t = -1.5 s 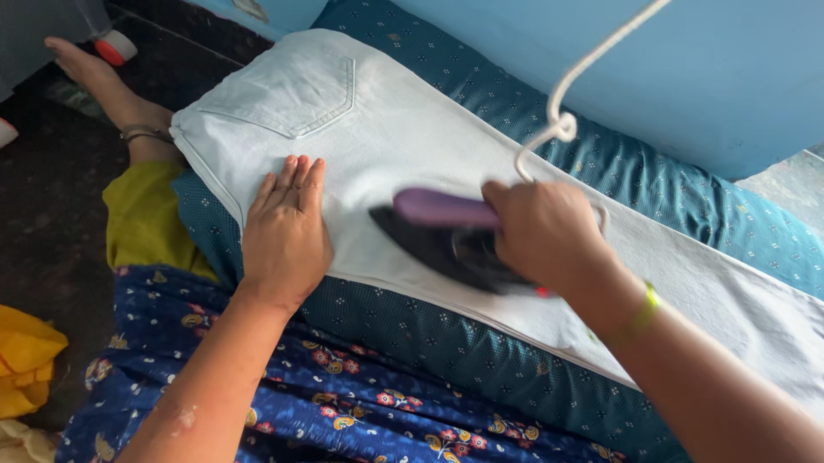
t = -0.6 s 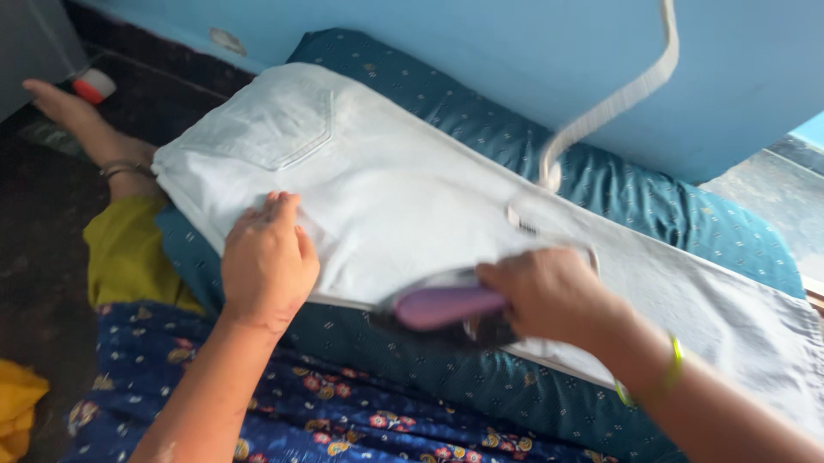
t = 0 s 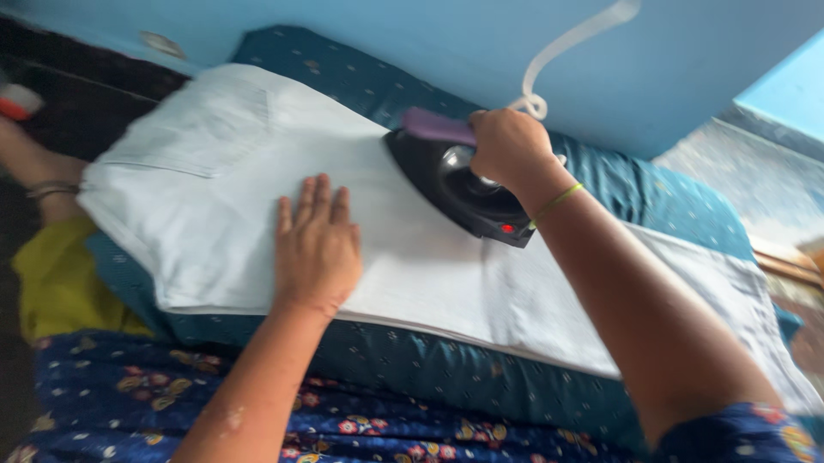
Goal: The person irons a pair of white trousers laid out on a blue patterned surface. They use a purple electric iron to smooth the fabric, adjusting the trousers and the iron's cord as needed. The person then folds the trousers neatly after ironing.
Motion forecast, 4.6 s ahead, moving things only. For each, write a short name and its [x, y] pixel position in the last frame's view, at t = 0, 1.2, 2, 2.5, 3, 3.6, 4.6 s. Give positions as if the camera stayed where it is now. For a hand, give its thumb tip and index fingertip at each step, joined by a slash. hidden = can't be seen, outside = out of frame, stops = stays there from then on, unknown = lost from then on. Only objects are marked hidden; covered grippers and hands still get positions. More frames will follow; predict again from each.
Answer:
purple and black electric iron: [463, 176] [613, 340] [708, 313] [747, 318] [782, 349] [719, 336] [582, 298]
white trousers: [399, 231] [421, 224] [421, 222] [432, 228] [428, 230] [423, 228] [414, 234]
left hand: [355, 224]/[339, 188] [360, 220]/[342, 177] [350, 223]/[329, 186] [354, 218]/[328, 182] [339, 216]/[313, 181] [364, 235]/[336, 189] [359, 245]/[335, 197]
right hand: [488, 157]/[477, 136] [656, 323]/[646, 312] [755, 311]/[749, 286] [804, 304]/[808, 291] [805, 319]/outside [770, 326]/[751, 303] [617, 274]/[608, 259]

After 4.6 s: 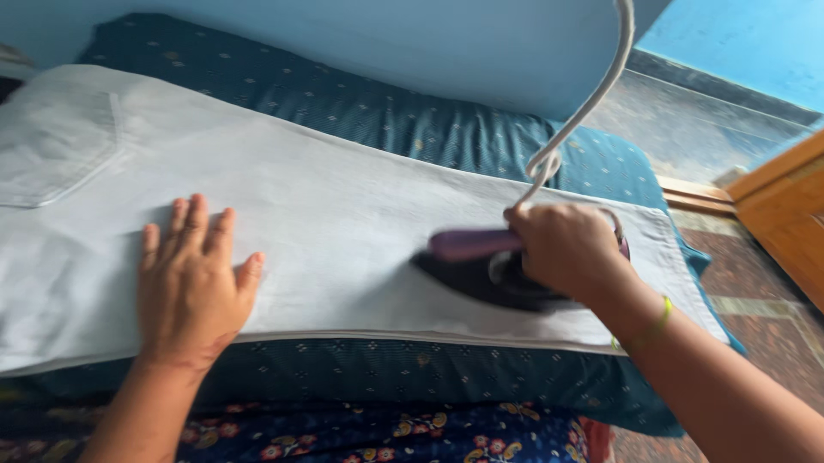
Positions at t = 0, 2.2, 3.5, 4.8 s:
purple and black electric iron: [509, 268] [620, 176] stops
white trousers: [322, 231] [354, 261] [351, 83] [377, 225]
left hand: [260, 253]/[225, 207] [159, 183]/[153, 148] [26, 195]/[41, 174] [57, 261]/[87, 245]
right hand: [531, 239]/[523, 225] [673, 250]/[684, 228] [733, 297]/[728, 280] [741, 316]/[756, 316]

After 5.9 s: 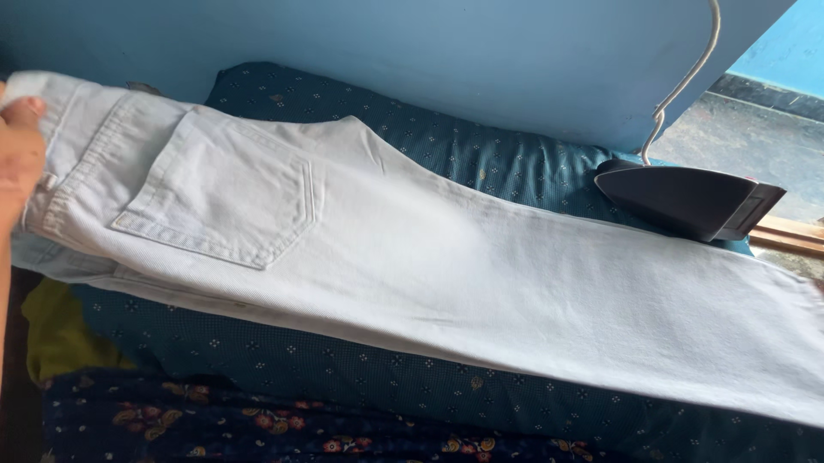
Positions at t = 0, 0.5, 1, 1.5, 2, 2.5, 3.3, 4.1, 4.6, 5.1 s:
purple and black electric iron: [689, 201] [689, 201] [689, 201] [655, 181] [671, 190] [663, 182] [358, 266] [280, 241] [271, 282] [321, 310]
white trousers: [406, 257] [418, 252] [459, 263] [424, 253] [418, 242] [416, 250] [417, 196] [423, 220] [435, 232] [442, 224]
left hand: [61, 150]/[45, 164] [84, 173]/[72, 200] [147, 175]/[118, 151] [302, 230]/[302, 188] [311, 236]/[308, 194] [315, 237]/[310, 194] [171, 266]/[139, 224] [124, 231]/[94, 239] [118, 232]/[99, 247] [122, 236]/[101, 252]

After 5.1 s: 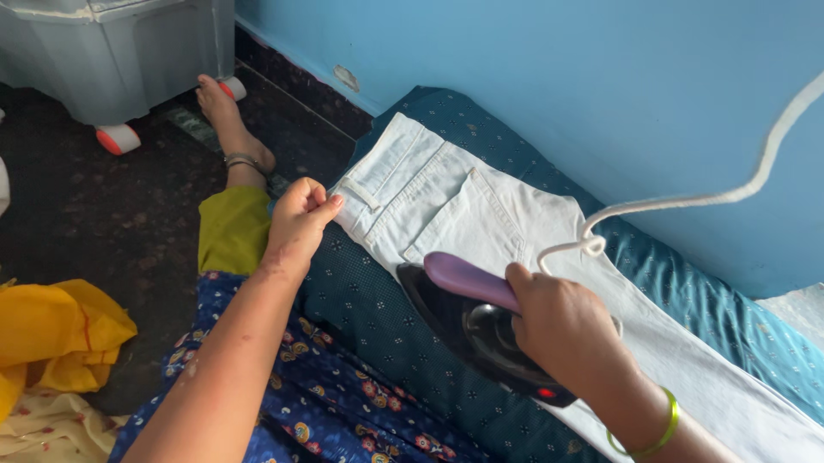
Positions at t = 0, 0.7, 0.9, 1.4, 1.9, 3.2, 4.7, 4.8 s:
purple and black electric iron: [489, 328] [510, 312] [502, 252] [534, 316] [557, 275] [560, 219] [638, 288] [639, 310]
white trousers: [605, 302] [630, 315] [560, 352] [562, 238] [552, 351] [558, 322] [573, 321] [571, 321]
left hand: [341, 198]/[323, 204] [423, 241]/[423, 233] [425, 253]/[424, 248] [447, 233]/[446, 221] [472, 237]/[466, 205] [499, 257]/[482, 211] stops
right hand: [519, 312]/[516, 285] [543, 292]/[544, 274] [541, 228]/[540, 208] [565, 291]/[566, 273] [594, 256]/[598, 239] [595, 199]/[599, 187] [667, 272]/[675, 260] [667, 294]/[674, 280]

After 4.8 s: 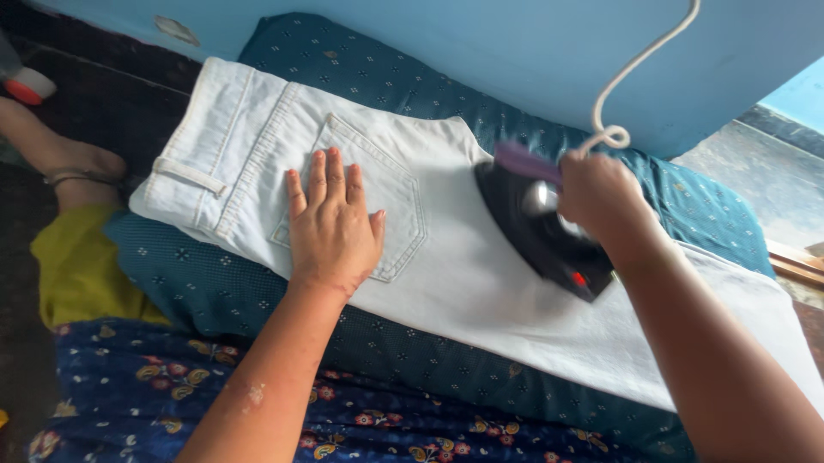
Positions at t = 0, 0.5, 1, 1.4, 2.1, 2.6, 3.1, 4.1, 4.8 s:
purple and black electric iron: [547, 221] [514, 188] [539, 249] [527, 213] [544, 254] [507, 238] [482, 298] [568, 349] [543, 330]
white trousers: [476, 257] [471, 259] [459, 259] [464, 262] [465, 265] [469, 278] [478, 228] stops
left hand: [383, 212]/[352, 163] [380, 211]/[351, 163] [382, 214]/[351, 163] [379, 214]/[349, 164] [379, 213]/[349, 164] [379, 212]/[351, 164] [210, 169]/[141, 132] [144, 118]/[112, 101] [384, 211]/[379, 171]
right hand: [569, 197]/[573, 180] [542, 157]/[548, 146] [570, 217]/[576, 206] [555, 183]/[560, 168] [567, 225]/[564, 209] [535, 216]/[530, 195] [523, 277]/[514, 263] [603, 335]/[594, 315] [580, 324]/[571, 295]

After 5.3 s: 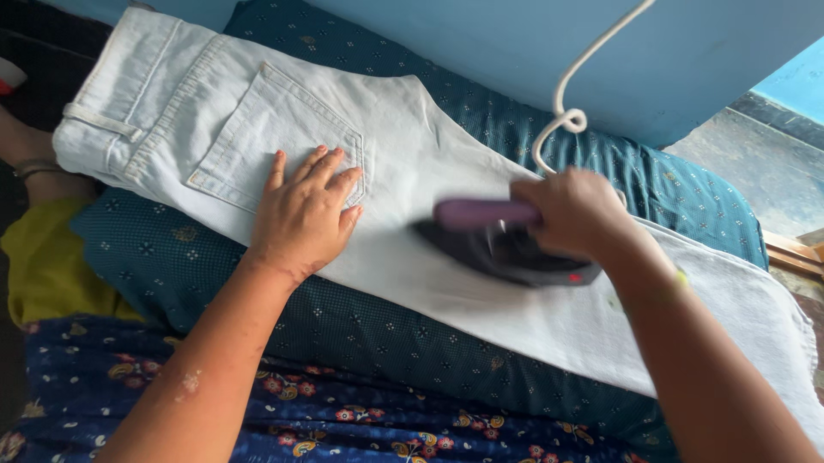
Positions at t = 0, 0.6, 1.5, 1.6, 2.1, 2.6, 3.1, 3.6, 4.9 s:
purple and black electric iron: [509, 242] [479, 148] [479, 150] [490, 174] [481, 150] [487, 293] [483, 252] [495, 256] [447, 163]
white trousers: [431, 193] [435, 227] [426, 231] [425, 231] [424, 232] [438, 218] [438, 191] [425, 184] [421, 231]
left hand: [360, 210]/[355, 170] [362, 207]/[358, 172] [361, 206]/[355, 168] [361, 205]/[355, 166] [358, 204]/[354, 168] [355, 203]/[356, 169] [348, 192]/[353, 168] [347, 195]/[351, 167] [346, 198]/[338, 167]
right hand: [536, 227]/[526, 213] [505, 114]/[509, 101] [463, 102]/[499, 103] [474, 131]/[512, 127] [478, 120]/[498, 101] [526, 271]/[519, 255] [516, 236]/[504, 217] [528, 234]/[527, 214] [469, 133]/[456, 110]

